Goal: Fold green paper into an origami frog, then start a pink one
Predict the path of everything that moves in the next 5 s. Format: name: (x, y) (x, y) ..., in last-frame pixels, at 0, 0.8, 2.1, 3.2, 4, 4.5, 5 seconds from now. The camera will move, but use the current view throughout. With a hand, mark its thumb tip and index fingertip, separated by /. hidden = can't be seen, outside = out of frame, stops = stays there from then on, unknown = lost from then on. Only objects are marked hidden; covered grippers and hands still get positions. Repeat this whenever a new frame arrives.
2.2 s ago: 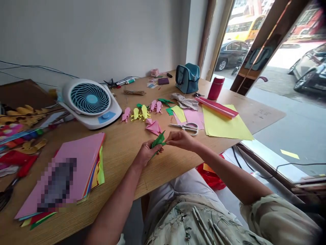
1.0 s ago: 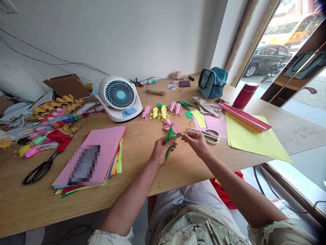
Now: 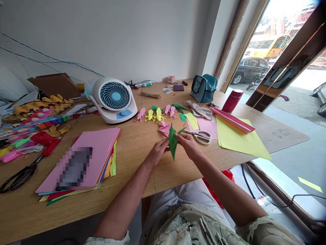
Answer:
green origami paper frog: (173, 140) (173, 139) (176, 144) (179, 145) (178, 148) (179, 143) (171, 145)
left hand: (171, 140)/(175, 143) (172, 142)/(166, 137) (174, 146)/(172, 145) (175, 148)/(175, 148) (174, 149)/(175, 151) (175, 147)/(173, 145) (175, 146)/(171, 146)
right hand: (174, 134)/(174, 141) (169, 143)/(172, 142) (173, 149)/(181, 148) (178, 150)/(177, 150) (178, 149)/(179, 152) (177, 148)/(181, 150) (176, 150)/(177, 149)

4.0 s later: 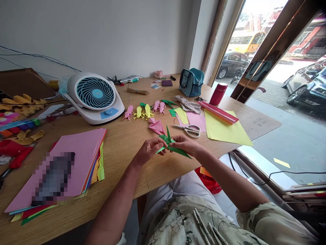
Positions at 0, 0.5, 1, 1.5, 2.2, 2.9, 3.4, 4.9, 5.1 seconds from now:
green origami paper frog: (169, 143) (170, 139) (163, 141) (168, 141) (169, 139) (166, 143) (165, 142) (161, 141) (161, 142)
left hand: (165, 144)/(166, 147) (166, 142)/(164, 141) (166, 141)/(163, 142) (167, 143)/(163, 143) (161, 137)/(162, 141) (164, 143)/(162, 144) (163, 139)/(159, 132) (166, 139)/(162, 142) (165, 140)/(162, 142)
right hand: (169, 145)/(170, 147) (168, 144)/(173, 145) (167, 145)/(168, 145) (165, 145)/(166, 146) (167, 141)/(167, 143) (166, 140)/(167, 142) (168, 139)/(168, 140) (167, 136)/(171, 139) (166, 138)/(169, 138)

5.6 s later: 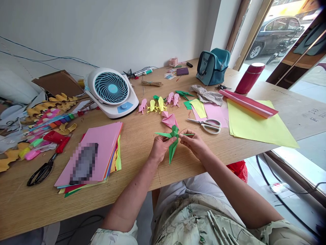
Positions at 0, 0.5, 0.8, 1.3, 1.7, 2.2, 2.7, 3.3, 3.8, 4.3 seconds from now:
green origami paper frog: (174, 139) (174, 137) (175, 137) (176, 138) (176, 137) (175, 137) (173, 139) (172, 140) (165, 135) (169, 138)
left hand: (179, 137)/(176, 138) (178, 139)/(176, 139) (179, 139)/(177, 138) (177, 136)/(175, 137) (176, 137)/(173, 138) (180, 139)/(176, 136) (178, 138)/(176, 138) (178, 138)/(173, 141) (173, 135)/(168, 139) (175, 137)/(176, 139)
right hand: (179, 136)/(181, 137) (176, 137)/(178, 137) (178, 137)/(179, 137) (180, 134)/(182, 135) (180, 136)/(181, 137) (178, 136)/(181, 138) (179, 135)/(179, 137) (182, 133)/(182, 138) (188, 128)/(187, 133) (180, 131)/(177, 138)

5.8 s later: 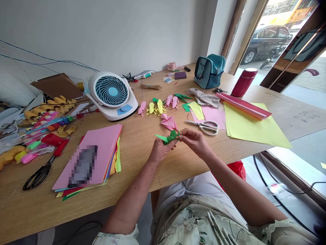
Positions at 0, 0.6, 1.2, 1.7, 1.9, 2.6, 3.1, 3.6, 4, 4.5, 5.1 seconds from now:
green origami paper frog: (171, 137) (170, 138) (170, 136) (170, 138) (170, 138) (171, 139) (170, 140) (172, 142) (172, 142) (174, 143) (174, 144)
left hand: (179, 140)/(178, 141) (176, 140)/(174, 143) (177, 139)/(174, 141) (179, 140)/(175, 143) (179, 141)/(176, 142) (182, 145)/(178, 145) (181, 146)/(178, 147) (182, 148)/(178, 149) (182, 146)/(175, 150) stops
right hand: (179, 138)/(178, 138) (177, 140)/(178, 138) (178, 138)/(178, 140) (178, 140)/(177, 139) (179, 141)/(178, 139) (181, 141)/(182, 141) (186, 143)/(181, 146) (182, 147)/(181, 144) (185, 146)/(181, 146) (184, 147)/(182, 147) (184, 146)/(185, 148)

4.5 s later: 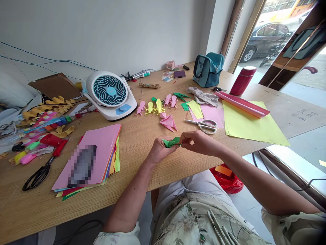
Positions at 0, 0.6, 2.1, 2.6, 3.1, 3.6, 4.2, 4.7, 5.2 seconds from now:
green origami paper frog: (172, 142) (173, 143) (170, 138) (172, 137) (171, 136) (172, 134) (174, 133) (176, 134) (177, 135)
left hand: (180, 145)/(172, 150) (180, 146)/(173, 151) (177, 141)/(174, 143) (179, 143)/(177, 142) (178, 141)/(174, 140) (174, 137)/(172, 136) (176, 139)/(171, 136) (171, 134)/(170, 134) (171, 135)/(171, 136)
right hand: (183, 146)/(181, 146) (182, 145)/(183, 147) (177, 141)/(180, 143) (178, 141)/(182, 143) (177, 138)/(181, 140) (178, 132)/(181, 133) (173, 138)/(173, 136) (172, 137)/(173, 136) (173, 139)/(173, 139)

